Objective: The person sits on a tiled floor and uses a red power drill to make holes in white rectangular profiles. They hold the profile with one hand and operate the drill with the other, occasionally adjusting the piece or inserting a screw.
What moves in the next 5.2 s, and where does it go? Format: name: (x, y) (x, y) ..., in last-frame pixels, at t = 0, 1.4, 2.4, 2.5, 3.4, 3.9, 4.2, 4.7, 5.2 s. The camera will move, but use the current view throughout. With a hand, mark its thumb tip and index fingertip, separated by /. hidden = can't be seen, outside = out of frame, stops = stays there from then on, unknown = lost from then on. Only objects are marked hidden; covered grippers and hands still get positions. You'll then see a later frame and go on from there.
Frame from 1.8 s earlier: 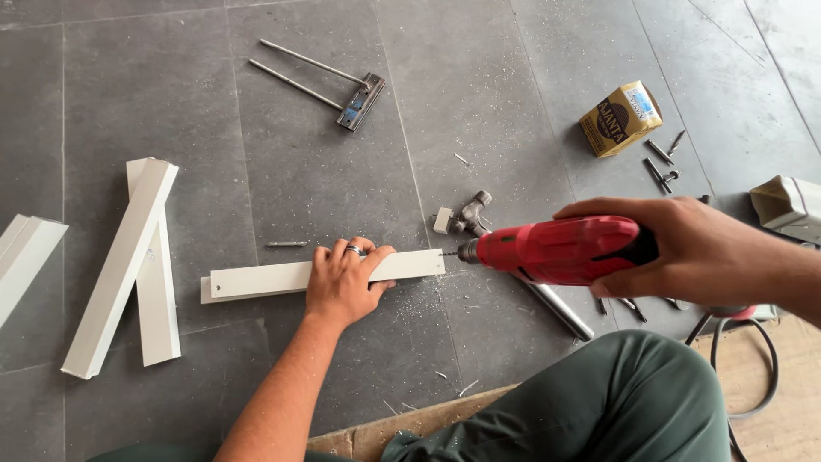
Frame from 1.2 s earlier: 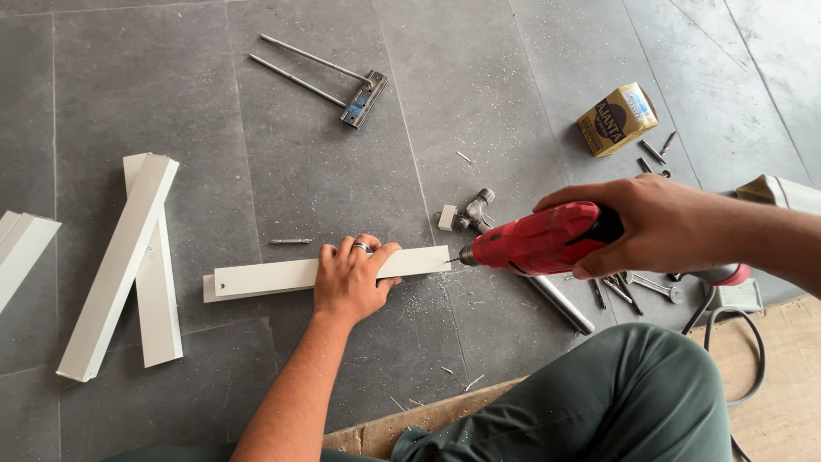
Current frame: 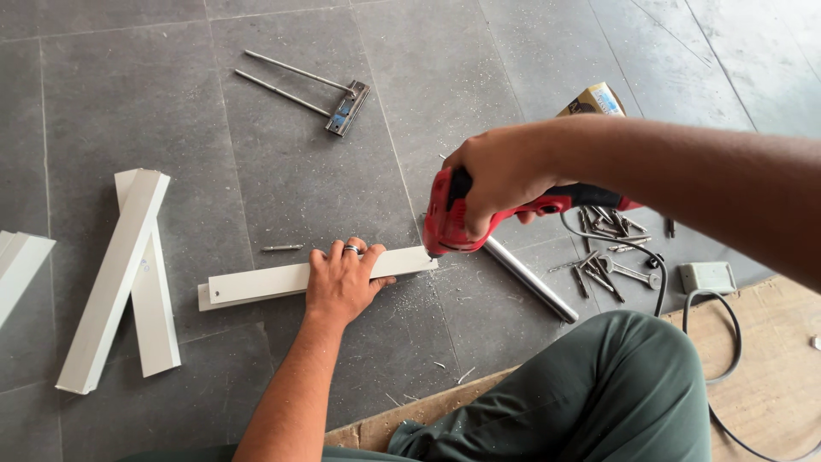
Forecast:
red power drill: (459, 213) (453, 201) (443, 199) (444, 199) (443, 195) stops
white rectangular profile with holes: (323, 275) (313, 259) (311, 254) stops
left hand: (392, 279)/(376, 249) (381, 263)/(367, 236) (375, 257)/(362, 231) stops
right hand: (480, 235)/(467, 205) (494, 223)/(444, 188) (483, 210)/(422, 189) (483, 211)/(424, 190) (482, 203)/(429, 185) (483, 200)/(428, 181) (485, 205)/(430, 182) (480, 205)/(433, 181) (479, 209)/(435, 179)

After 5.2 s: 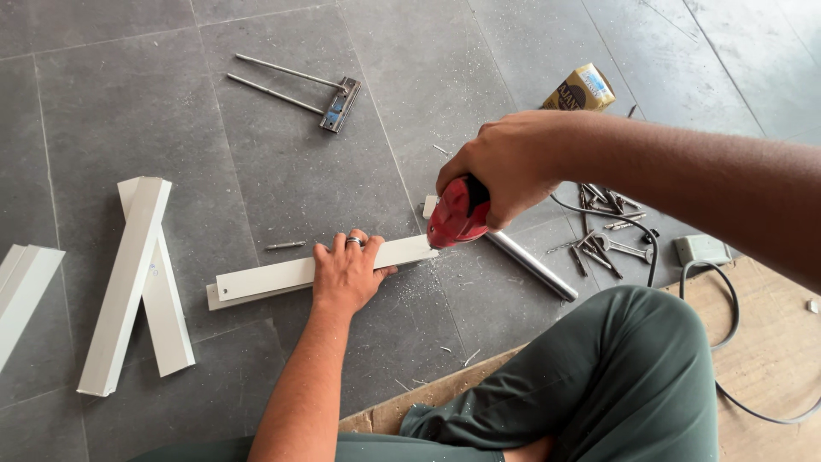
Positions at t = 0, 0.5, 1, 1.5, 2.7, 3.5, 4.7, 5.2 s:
red power drill: (459, 213) (462, 212) (469, 214) (550, 136) (525, 183) (468, 181) (439, 182) (435, 181)
white rectangular profile with holes: (327, 268) (327, 267) (327, 265) (331, 260) (319, 253) (316, 251) stops
left hand: (394, 268)/(375, 242) (393, 267)/(375, 241) (393, 267)/(375, 240) (389, 264)/(377, 231) (387, 255)/(384, 220) (388, 255)/(367, 226) (383, 255)/(363, 225) (381, 254)/(362, 225)
right hand: (501, 228)/(454, 197) (502, 230)/(451, 197) (510, 226)/(446, 201) (577, 188)/(532, 101) (543, 219)/(507, 157) (483, 212)/(465, 166) (475, 199)/(427, 162) (473, 193)/(429, 166)

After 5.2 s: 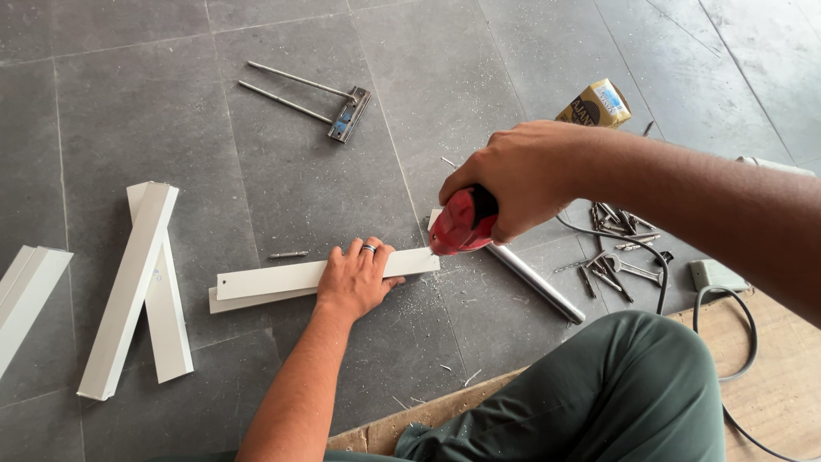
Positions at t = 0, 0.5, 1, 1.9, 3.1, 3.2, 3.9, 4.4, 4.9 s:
red power drill: (464, 221) (463, 220) (461, 218) (459, 221) (463, 221) (463, 218) (470, 256) outside outside
white rectangular profile with holes: (328, 273) (327, 274) (327, 273) (327, 273) (326, 274) (326, 273) (315, 278) (375, 451) outside
left hand: (400, 280)/(381, 248) (400, 280)/(381, 248) (401, 278)/(381, 246) (401, 278)/(382, 246) (403, 280)/(383, 246) (404, 280)/(384, 246) (409, 287)/(396, 244) (461, 451)/(446, 403) (448, 455)/(450, 417)
right hand: (505, 237)/(457, 203) (502, 239)/(456, 200) (498, 237)/(455, 200) (494, 239)/(455, 206) (504, 240)/(464, 201) (506, 238)/(461, 201) (514, 296)/(476, 241) outside outside

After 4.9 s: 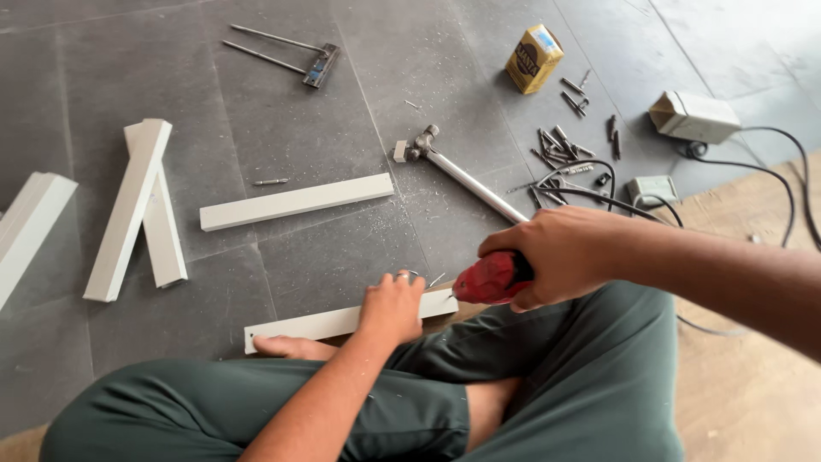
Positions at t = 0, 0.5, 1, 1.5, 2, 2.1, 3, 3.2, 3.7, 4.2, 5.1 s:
red power drill: (494, 277) (473, 279) (457, 268) (470, 261) (485, 261) (482, 266) (505, 268) stops
white rectangular profile with holes: (350, 321) (329, 316) (334, 315) (347, 327) (348, 340) stops
left hand: (411, 317)/(413, 289) (401, 308)/(407, 294) (408, 319)/(403, 291) (414, 317)/(402, 288) (419, 264)/(418, 247) (426, 239)/(438, 228) (472, 225)/(471, 239) (466, 225)/(463, 241) (473, 230)/(463, 246) (474, 230)/(473, 244) (470, 234)/(466, 248)
right hand: (522, 315)/(487, 258) (508, 292)/(452, 261) (497, 283)/(446, 253) (507, 281)/(473, 240) (520, 296)/(514, 249) (515, 304)/(512, 253) (562, 287)/(568, 269) (560, 286)/(570, 271) (561, 285)/(565, 263) stops

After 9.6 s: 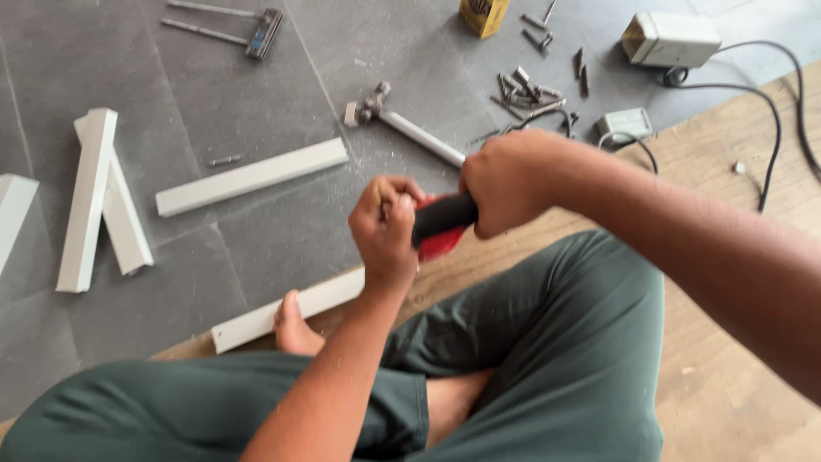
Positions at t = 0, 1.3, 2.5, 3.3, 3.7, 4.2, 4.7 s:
red power drill: (441, 225) (443, 207) (484, 121) (473, 143) (478, 139) (524, 164) (587, 218)
white rectangular profile with holes: (316, 299) (316, 299) (302, 295) (304, 293) (307, 293) (335, 280) (340, 282)
left hand: (406, 199)/(402, 213) (413, 185)/(434, 179) (381, 280)/(371, 252) (383, 280)/(371, 252) (382, 280)/(371, 252) (385, 280)/(376, 240) (386, 286)/(374, 247)
right hand: (495, 225)/(495, 212) (493, 215)/(500, 197) (517, 131)/(489, 122) (500, 147)/(477, 142) (500, 143)/(477, 140) (527, 141)/(508, 157) (594, 182)/(582, 206)

